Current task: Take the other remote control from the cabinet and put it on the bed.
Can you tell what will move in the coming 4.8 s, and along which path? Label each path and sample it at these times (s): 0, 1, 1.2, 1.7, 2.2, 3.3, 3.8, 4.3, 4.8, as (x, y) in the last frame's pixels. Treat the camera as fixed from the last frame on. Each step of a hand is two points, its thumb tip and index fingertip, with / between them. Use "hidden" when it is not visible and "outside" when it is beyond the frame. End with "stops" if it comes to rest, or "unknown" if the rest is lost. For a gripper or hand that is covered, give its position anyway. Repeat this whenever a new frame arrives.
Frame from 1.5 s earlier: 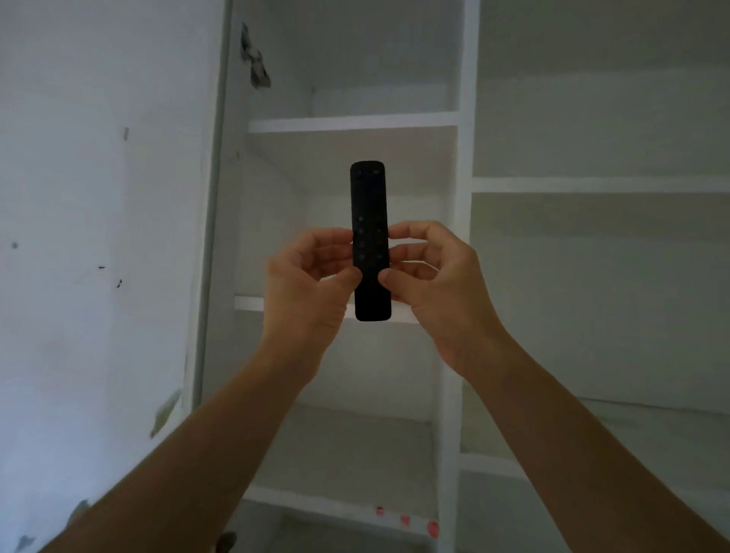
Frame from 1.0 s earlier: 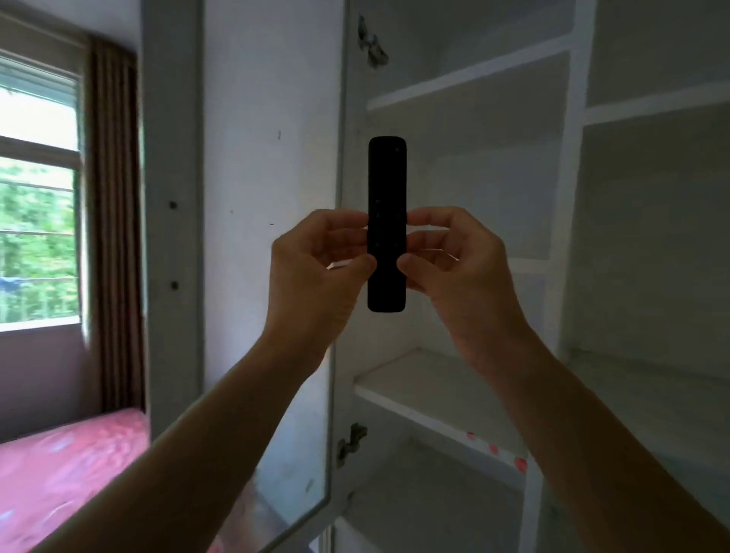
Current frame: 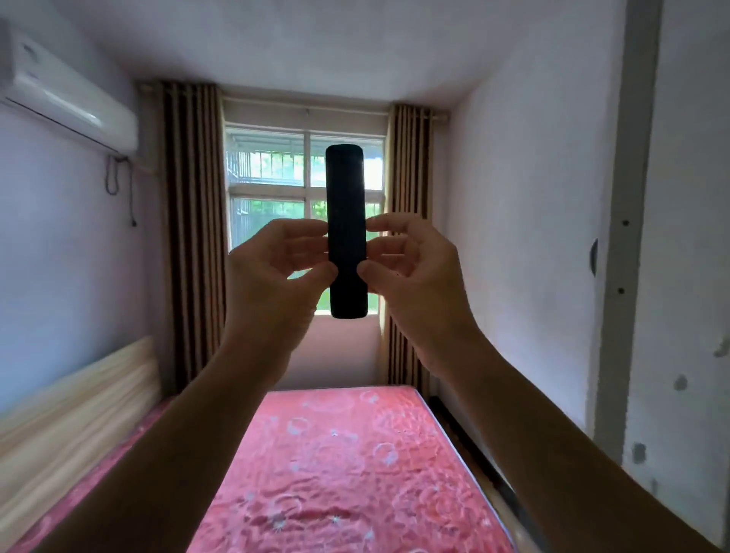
black remote control: (347, 231) (85, 274) (40, 284) outside outside outside outside outside outside
left hand: (338, 270)/(331, 233) (80, 296)/(68, 274) (32, 307)/(21, 286) outside outside outside outside outside outside
right hand: (359, 267)/(368, 231) (98, 298)/(102, 271) (55, 310)/(57, 282) outside outside outside outside outside outside

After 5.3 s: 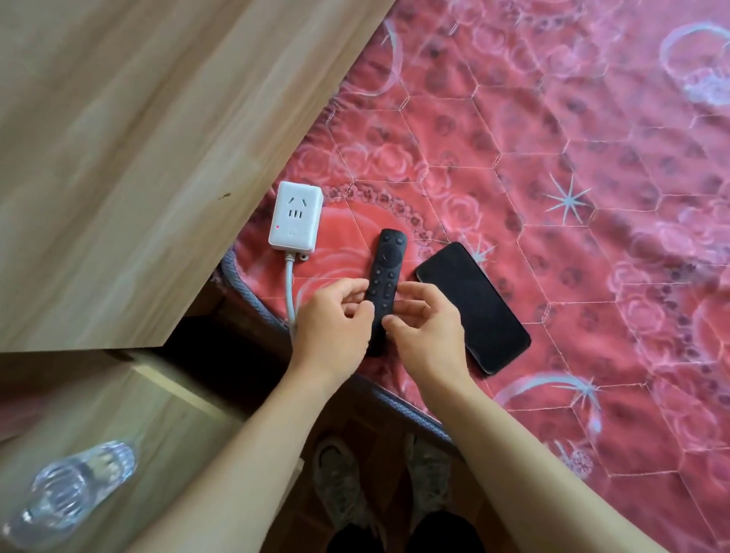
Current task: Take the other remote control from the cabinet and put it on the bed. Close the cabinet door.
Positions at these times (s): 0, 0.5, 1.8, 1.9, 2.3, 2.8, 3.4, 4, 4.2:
left hand: (367, 299)/(372, 277) (348, 281)/(349, 268) unknown
right hand: (390, 319)/(390, 290) (408, 283)/(404, 271) unknown

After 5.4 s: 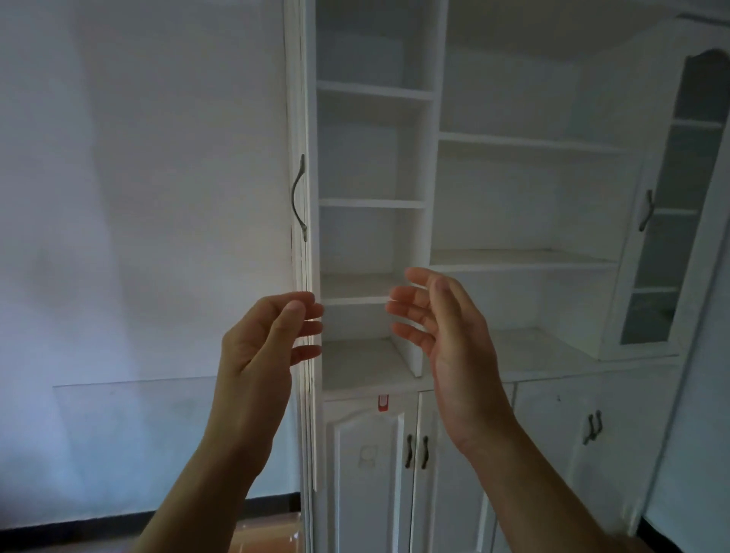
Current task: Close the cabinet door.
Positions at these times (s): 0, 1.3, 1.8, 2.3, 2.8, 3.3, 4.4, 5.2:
white-framed glass cabinet door with stickers: (305, 203) (306, 193) (314, 197) (357, 193) (384, 197) (391, 198) (372, 205) (374, 206)
left hand: (289, 306)/(318, 300) (297, 208)/(296, 190) (303, 207)/(307, 194) (377, 212)/(373, 195) (422, 214)/(419, 194) (438, 214)/(434, 196) (427, 217)/(431, 198) (428, 217)/(426, 199)
right hand: (437, 287)/(402, 274) (303, 216)/(315, 179) (314, 215)/(329, 178) (387, 217)/(398, 189) (430, 218)/(436, 196) (439, 219)/(447, 197) (431, 221)/(444, 205) (427, 221)/(427, 213)

